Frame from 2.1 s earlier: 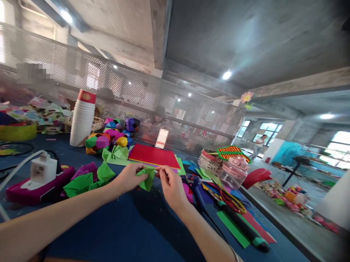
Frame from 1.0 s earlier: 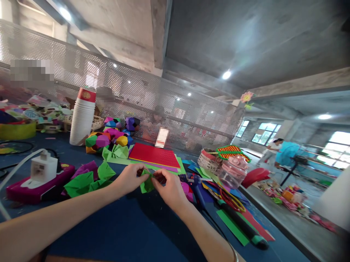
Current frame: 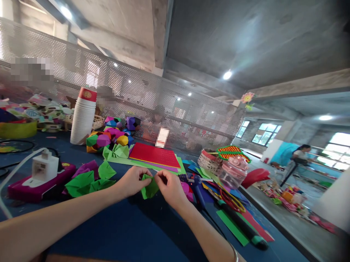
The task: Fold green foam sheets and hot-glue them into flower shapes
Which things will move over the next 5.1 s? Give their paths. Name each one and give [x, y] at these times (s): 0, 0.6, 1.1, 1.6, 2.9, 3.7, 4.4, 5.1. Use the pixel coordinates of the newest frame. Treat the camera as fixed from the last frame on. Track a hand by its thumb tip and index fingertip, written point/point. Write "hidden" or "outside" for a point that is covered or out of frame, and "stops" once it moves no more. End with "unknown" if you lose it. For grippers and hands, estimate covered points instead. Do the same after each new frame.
green folded foam flower piece: [149, 186] [149, 181] [149, 177] [146, 173] [146, 176] [146, 175] [146, 173] [148, 177]
blue hot glue gun: [196, 187] [196, 187] [196, 183] [187, 165] [167, 183] [168, 182] [187, 181] [199, 188]
left hand: [152, 180]/[152, 180] [154, 179]/[151, 178] [153, 174]/[151, 174] [151, 170]/[149, 171] [149, 173]/[149, 174] [150, 172]/[149, 173] [150, 170]/[147, 173] [153, 175]/[152, 177]
right hand: [156, 176]/[155, 181] [160, 175]/[158, 174] [196, 191]/[201, 194] [180, 169]/[180, 176] [164, 185]/[168, 189] [165, 185]/[168, 188] [181, 183]/[181, 182] [202, 215]/[208, 228]

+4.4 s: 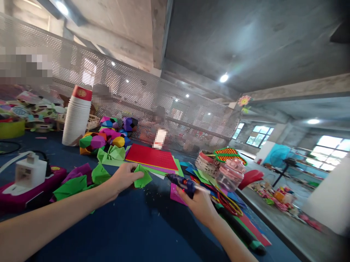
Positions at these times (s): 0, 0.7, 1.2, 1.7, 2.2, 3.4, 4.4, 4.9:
green folded foam flower piece: [142, 177] [145, 181] [144, 185] [145, 189] [144, 185] [143, 186] [147, 192] [145, 187]
blue hot glue gun: [185, 185] [198, 193] stops
left hand: [147, 174]/[143, 177] [150, 179]/[148, 181] [151, 185]/[151, 187] [152, 188]/[151, 190] [149, 185]/[149, 187] [148, 185]/[147, 187] unknown
right hand: [179, 187]/[179, 186] [200, 222]/[207, 235] [152, 178]/[151, 182] [151, 181]/[153, 185] [152, 183]/[151, 183] [154, 183]/[153, 189] [155, 182]/[149, 177] [152, 185]/[153, 181]

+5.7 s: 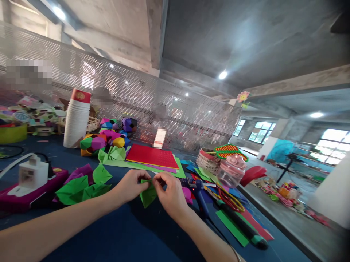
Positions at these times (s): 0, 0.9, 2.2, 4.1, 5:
green folded foam flower piece: [148, 192] [150, 186] [140, 176] [141, 182] [141, 180]
blue hot glue gun: [197, 190] [197, 190] [167, 177] [160, 187] [161, 187]
left hand: [150, 185]/[152, 184] [155, 180]/[153, 182] [143, 172]/[142, 175] [143, 178]/[143, 180] [144, 175]/[140, 179]
right hand: [155, 180]/[153, 183] [159, 175]/[156, 178] [163, 181]/[164, 179] [160, 193]/[167, 196] [162, 192]/[167, 195]

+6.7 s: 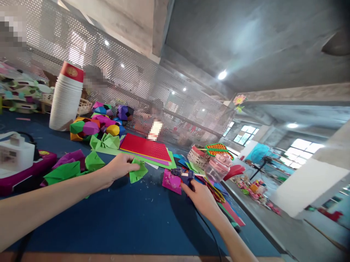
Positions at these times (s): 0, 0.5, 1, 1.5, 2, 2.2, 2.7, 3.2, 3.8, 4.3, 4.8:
green folded foam flower piece: [138, 170] [138, 172] [139, 176] [138, 179] [137, 180] [139, 177] [139, 178] [141, 170] [139, 165] [143, 170] [145, 169]
left hand: [143, 168]/[142, 168] [144, 169]/[144, 170] [143, 172]/[145, 170] [141, 175]/[146, 173] [140, 176]/[144, 174] [141, 173]/[145, 172] [141, 171]/[144, 171] [143, 165]/[144, 163] [145, 158]/[141, 155] [143, 168]/[143, 163] [142, 165]/[141, 165]
right hand: [184, 183]/[190, 192] [184, 186]/[190, 192] [146, 166]/[145, 169] [146, 171]/[145, 172] [145, 171]/[142, 173] [147, 168]/[143, 170] [145, 171]/[145, 174] [151, 163]/[145, 167] [149, 163]/[142, 169] [148, 168]/[147, 174] [152, 166]/[149, 169]

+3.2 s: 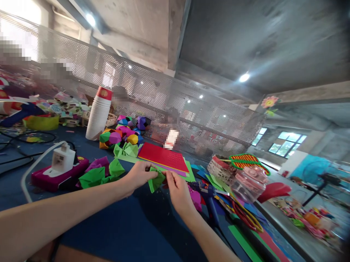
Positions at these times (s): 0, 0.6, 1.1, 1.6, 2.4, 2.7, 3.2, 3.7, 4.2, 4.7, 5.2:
green folded foam flower piece: [156, 179] [155, 174] [159, 180] [161, 179] [159, 184] [160, 184] [159, 174] [163, 175] [162, 178] [155, 181] [153, 181]
left hand: [159, 174]/[160, 172] [160, 167]/[157, 164] [159, 177]/[159, 172] [158, 175]/[157, 174] [152, 181]/[159, 180] [153, 183]/[158, 181] [153, 175]/[154, 172] [162, 177]/[160, 175] [162, 177]/[165, 172] [160, 176]/[161, 176] [156, 179]/[158, 179]
right hand: [166, 172]/[161, 176] [164, 172]/[157, 178] [164, 178]/[163, 184] [168, 176]/[164, 179] [165, 180]/[165, 185] [165, 179]/[164, 182] [167, 174]/[163, 175] [163, 180]/[162, 175] [162, 183]/[163, 174] [162, 180]/[161, 174] [162, 181]/[160, 182]

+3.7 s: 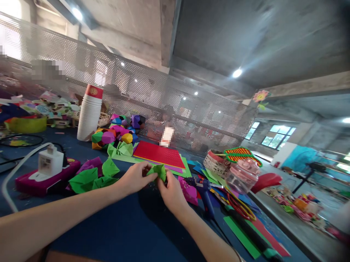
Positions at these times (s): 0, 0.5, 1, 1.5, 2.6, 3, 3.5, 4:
green folded foam flower piece: [158, 172] [156, 175] [150, 178] [148, 179] [123, 164] [119, 170] stops
left hand: [157, 174]/[155, 173] [157, 174]/[160, 169] [155, 173]/[156, 173] [151, 176]/[153, 177] [162, 204]/[170, 203] [154, 186]/[154, 191] [153, 177]/[143, 188] [148, 185]/[139, 188]
right hand: [158, 178]/[157, 172] [157, 181]/[158, 171] [157, 177]/[156, 172] [157, 179]/[155, 180] [131, 166]/[129, 164] [137, 163]/[130, 160] [135, 147]/[134, 150] [127, 143]/[123, 142]

